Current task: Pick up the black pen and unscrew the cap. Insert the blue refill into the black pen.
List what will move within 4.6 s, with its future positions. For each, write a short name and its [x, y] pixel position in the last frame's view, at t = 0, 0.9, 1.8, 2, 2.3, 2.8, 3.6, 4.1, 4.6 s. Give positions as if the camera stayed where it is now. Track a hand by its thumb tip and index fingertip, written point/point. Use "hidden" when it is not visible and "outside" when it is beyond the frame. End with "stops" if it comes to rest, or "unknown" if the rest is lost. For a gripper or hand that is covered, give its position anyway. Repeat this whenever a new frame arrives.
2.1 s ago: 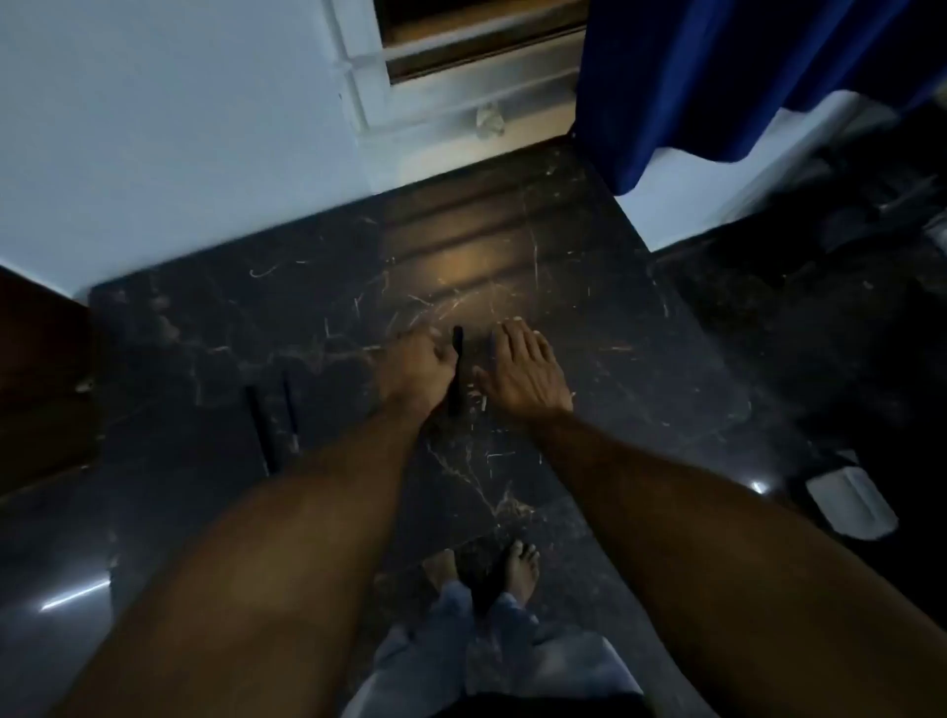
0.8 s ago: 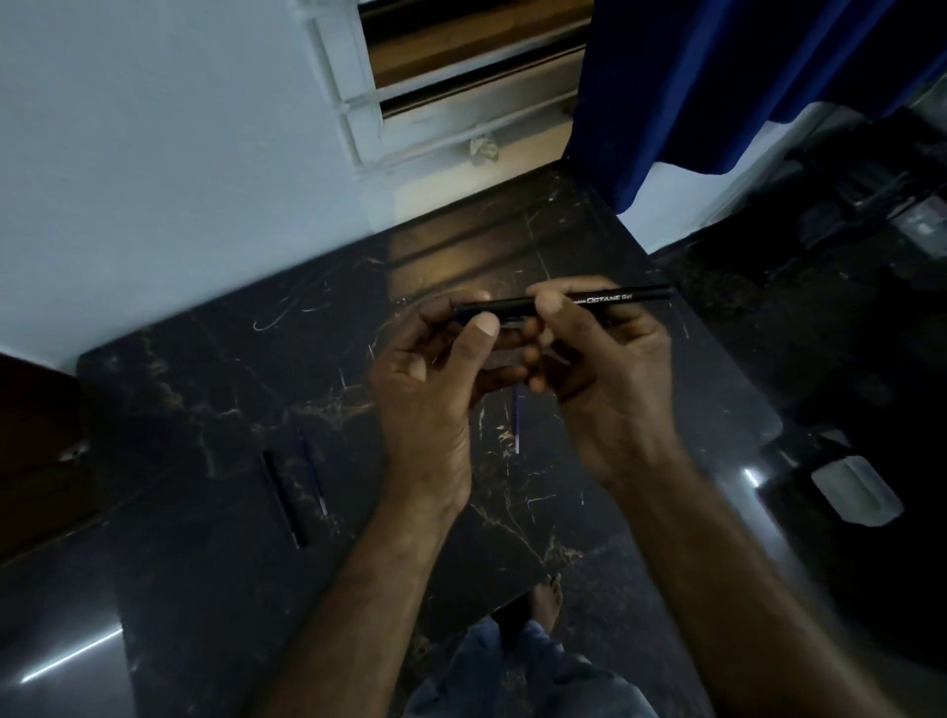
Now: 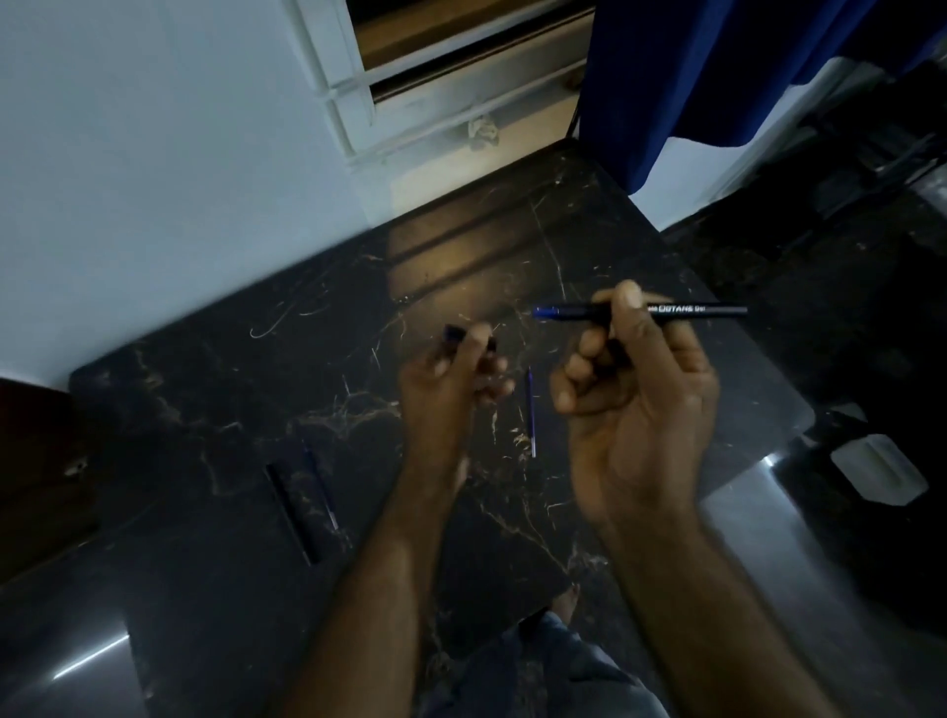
black pen barrel: [669, 311] [641, 361] [682, 215] [690, 215] [684, 200] [741, 120] [683, 207] [711, 164] [743, 158]
pen cap with blue clip: [468, 338] [455, 421] hidden hidden hidden hidden hidden hidden hidden
black and blue pen grip section: [565, 312] [554, 372] [547, 227] [556, 224] [538, 223] [569, 149] [549, 238] [554, 202] [554, 183]
left hand: [479, 334]/[488, 341] [441, 395]/[443, 392] [501, 196]/[501, 304] [518, 197]/[526, 305] [511, 159]/[507, 282] [555, 159]/[548, 135] [507, 166]/[525, 287] [524, 127]/[537, 216] [586, 161]/[563, 178]
right hand: [615, 302]/[597, 304] [598, 364]/[588, 361] [592, 215]/[596, 233] [601, 211]/[604, 228] [593, 205]/[591, 222] [643, 133]/[636, 149] [606, 217]/[601, 229] [624, 176]/[613, 189] [655, 160]/[637, 160]

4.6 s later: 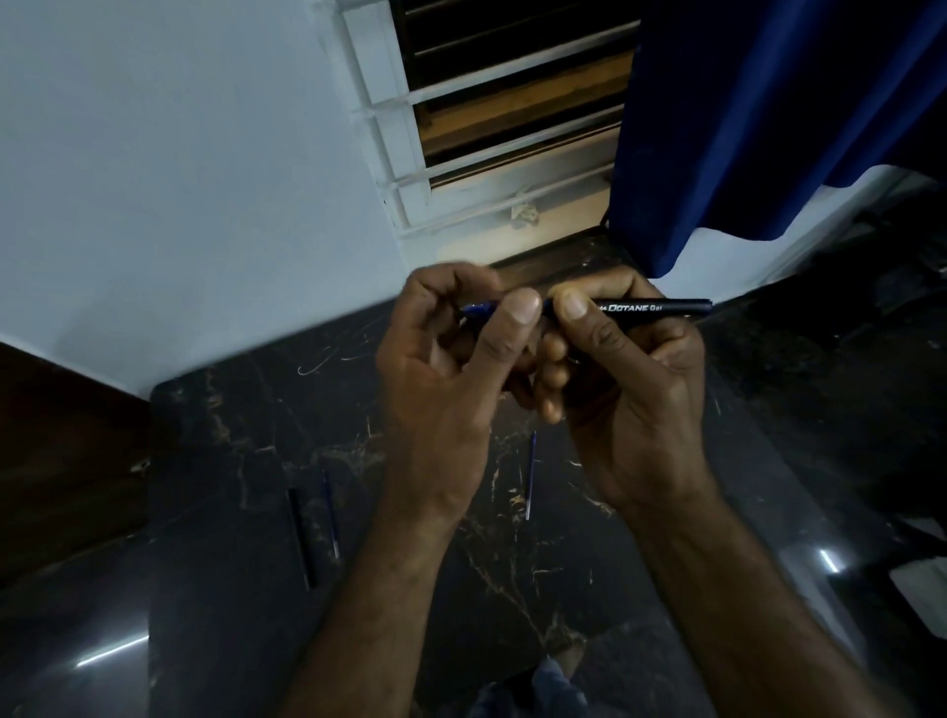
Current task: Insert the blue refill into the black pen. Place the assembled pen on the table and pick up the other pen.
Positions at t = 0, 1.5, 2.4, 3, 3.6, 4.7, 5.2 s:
black pen barrel: [632, 308] [634, 346] [647, 362] [636, 364] [631, 361] [645, 360] [657, 368]
black and blue pen grip section: [496, 309] [397, 324] [489, 464] stops
blue ink refill: hidden hidden [525, 351] [503, 350] [501, 341] [429, 342] [487, 404]
left hand: [515, 299]/[507, 304] [393, 323]/[403, 314] [499, 465]/[486, 465] [501, 470]/[484, 455] [503, 468]/[486, 452] [394, 302]/[396, 304] [494, 425]/[491, 419]
right hand: [564, 303]/[557, 300] [559, 334]/[566, 334] [586, 357]/[589, 359] [574, 358]/[578, 361] [571, 357]/[576, 357] [592, 349]/[590, 351] [604, 357]/[604, 363]

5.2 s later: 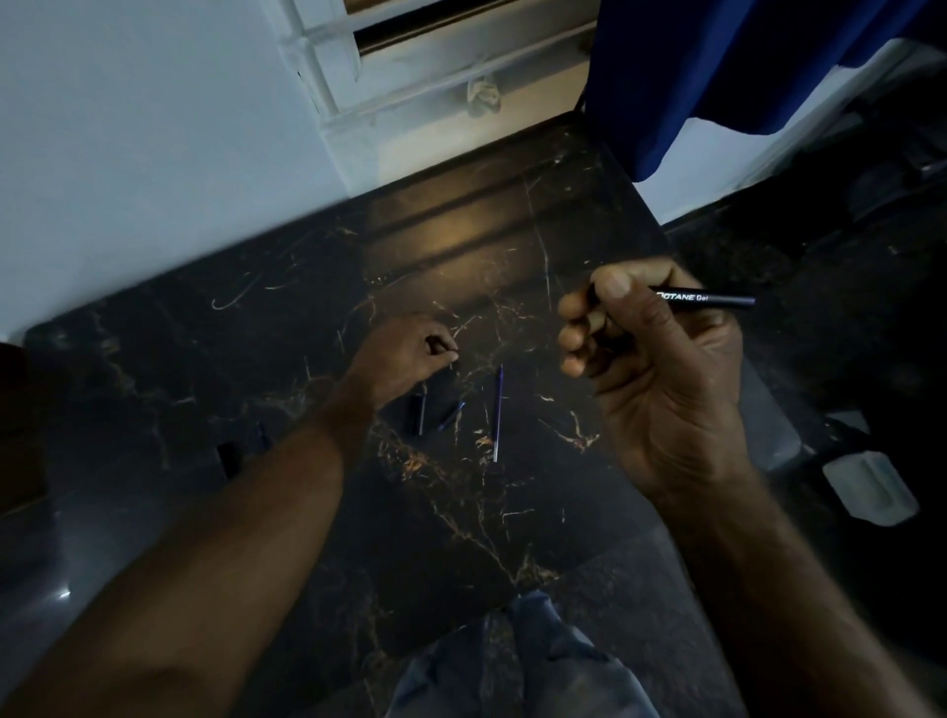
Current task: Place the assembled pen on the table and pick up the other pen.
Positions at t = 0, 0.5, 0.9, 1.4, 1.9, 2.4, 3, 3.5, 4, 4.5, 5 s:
black pen barrel: [676, 298] [640, 291] [642, 301] [661, 317] [727, 303] [697, 283] [654, 296] [625, 317] [676, 334] [683, 333] [708, 304]
black and blue pen grip section: [451, 416] [451, 416] [451, 416] [451, 416] [451, 416] [451, 416] [451, 416] [451, 416] [444, 416] [458, 382] [413, 257]
blue ink refill: [441, 346] [435, 353] [428, 366] [416, 387] [416, 387] [416, 387] [416, 387] [416, 387] [416, 387] hidden hidden
blue ink refill: [497, 413] [497, 413] [497, 413] [496, 416] [542, 300] [496, 242] [549, 273] [521, 295] [583, 308] [588, 309] [579, 277]
left hand: [454, 360]/[452, 353] [455, 366]/[452, 350] [494, 345]/[476, 351] [503, 383]/[489, 367] [510, 264]/[515, 284] [426, 234]/[438, 257] [511, 276]/[521, 283] [473, 288]/[494, 273] [454, 417]/[442, 413] [466, 393]/[460, 397] [435, 274]/[444, 256]
right hand: [600, 284]/[600, 291] [570, 282]/[568, 287] [577, 289]/[570, 294] [597, 301]/[589, 305] [650, 285]/[648, 294] [629, 266]/[606, 264] [595, 285]/[589, 279] [572, 301]/[574, 306] [627, 315]/[637, 327] [635, 314]/[644, 321] [643, 280]/[642, 292]

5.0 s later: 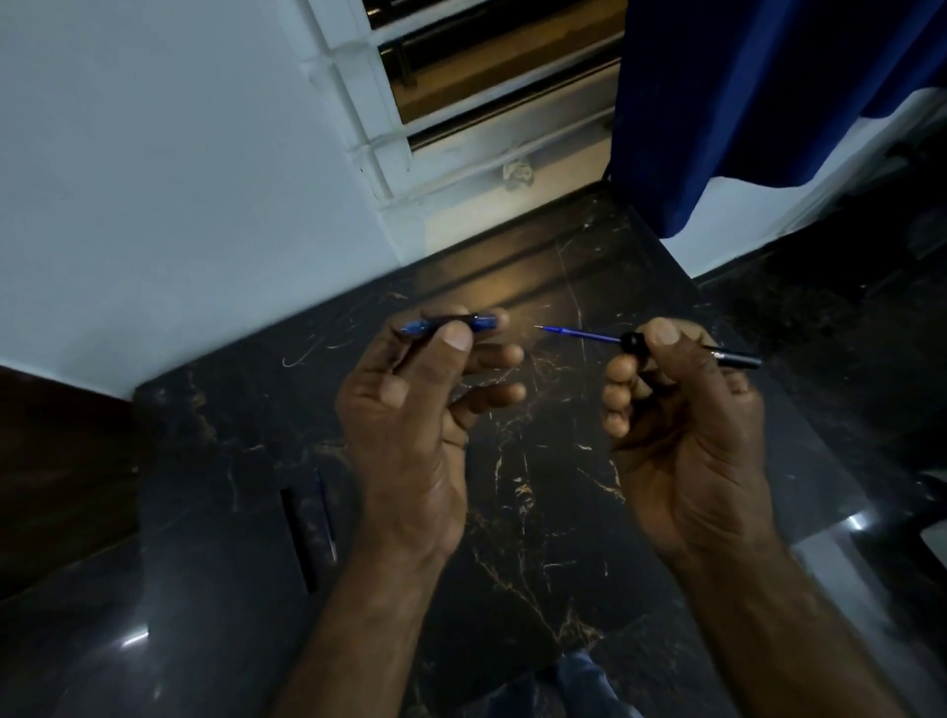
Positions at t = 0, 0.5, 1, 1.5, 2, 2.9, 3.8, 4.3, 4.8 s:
black pen barrel: [701, 354] [701, 347] [653, 356] [613, 348] [573, 338] [586, 375] [579, 366] [569, 359] [576, 362]
black and blue pen grip section: [447, 324] [475, 333] [506, 348] [469, 357] [442, 356] [463, 387] [450, 383] [442, 377] [458, 382]
left hand: [465, 336]/[472, 321] [488, 343]/[491, 326] [527, 352]/[524, 347] [478, 371]/[481, 349] [453, 371]/[451, 348] [472, 400]/[472, 378] [464, 393]/[462, 374] [459, 386]/[454, 364] [471, 390]/[463, 359]
right hand: [644, 335]/[643, 345] [644, 334]/[638, 344] [584, 356]/[578, 344] [554, 328]/[539, 337] [531, 349]/[529, 331] [544, 375]/[537, 370] [542, 364]/[537, 366] [535, 358]/[544, 374] [541, 356]/[532, 384]

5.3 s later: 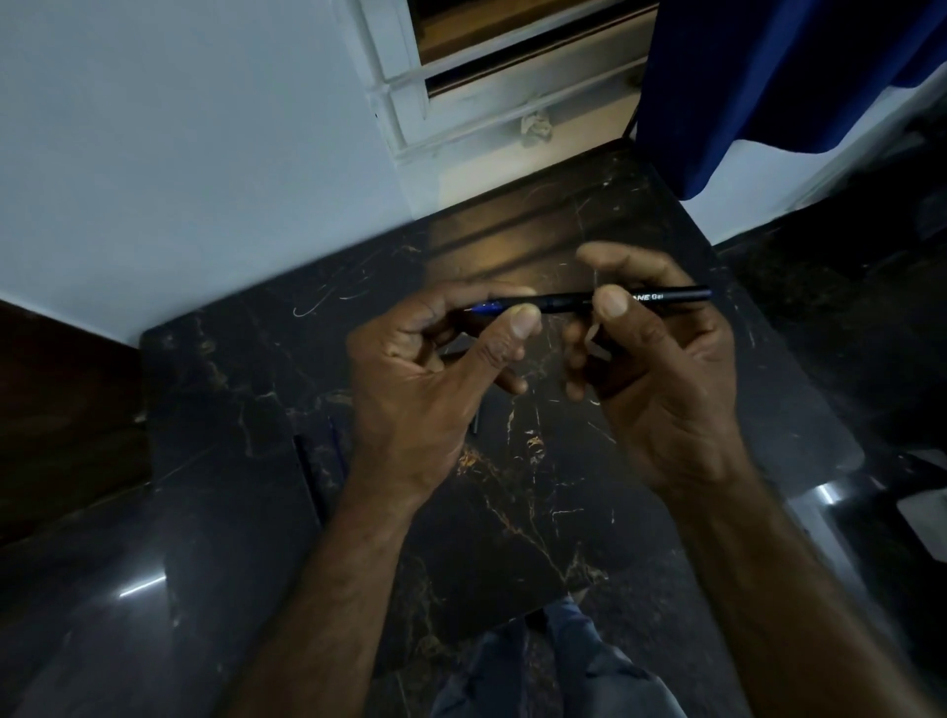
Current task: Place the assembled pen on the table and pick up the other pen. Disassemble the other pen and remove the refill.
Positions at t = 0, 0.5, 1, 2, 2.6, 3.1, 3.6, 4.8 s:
black pen barrel: [633, 298] [634, 292] [638, 287] [709, 262] [668, 273] [581, 309] [502, 411] [503, 405]
pen cap with blue clip: [475, 420] [475, 420] [475, 420] [485, 217] [517, 251] [467, 301] [456, 426] [471, 414]
black and blue pen grip section: [505, 306] [503, 302] [523, 308] [596, 245] hidden hidden hidden hidden
black gel pen: [311, 483] [311, 483] [311, 483] [311, 483] [311, 483] [311, 483] [311, 483] [287, 496]
pen cap with blue clip: [302, 450] [302, 450] [302, 450] [302, 450] [302, 450] [302, 450] [302, 450] [281, 460]
left hand: [518, 314]/[511, 280] [516, 310]/[509, 283] [533, 316]/[528, 293] [505, 241]/[502, 223] [541, 266]/[524, 259] [486, 310]/[484, 304] [470, 431]/[465, 415] [292, 462]/[286, 462]
right hand: [595, 301]/[585, 273] [601, 300]/[589, 277] [614, 278]/[604, 285] [684, 248]/[668, 252] [643, 262]/[632, 260] [546, 304]/[545, 310] [519, 415]/[515, 406] [488, 479]/[478, 459]

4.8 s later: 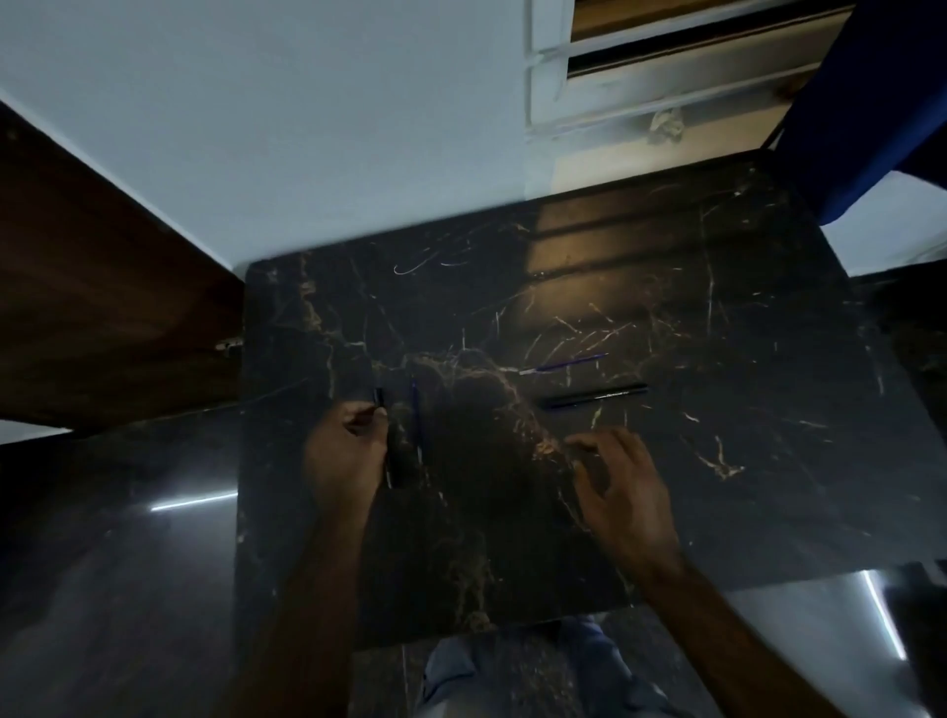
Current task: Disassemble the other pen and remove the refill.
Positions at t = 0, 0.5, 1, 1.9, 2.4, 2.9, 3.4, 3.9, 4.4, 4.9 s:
black gel pen: [386, 440] [302, 370] [31, 241] [272, 306] [320, 358] [312, 322] [162, 259] outside outside [122, 329]
pen cap with blue clip: [380, 404] [283, 361] [9, 255] [329, 401] [347, 399] hidden hidden hidden hidden hidden
left hand: [379, 411]/[372, 410] [348, 365]/[349, 369] [287, 306]/[295, 288] [374, 402]/[379, 416] [396, 407]/[381, 412] [344, 353]/[366, 342] [328, 285]/[331, 272] [223, 266]/[236, 357] [222, 295]/[255, 366] [275, 289]/[316, 295]
right hand: [576, 469]/[571, 447] [417, 432]/[415, 414] [326, 290]/[324, 282] [425, 337]/[413, 333] [440, 374]/[436, 377] [435, 346]/[436, 355] [365, 279]/[385, 295] [281, 308]/[296, 313] [297, 334]/[303, 338] [373, 323]/[371, 328]

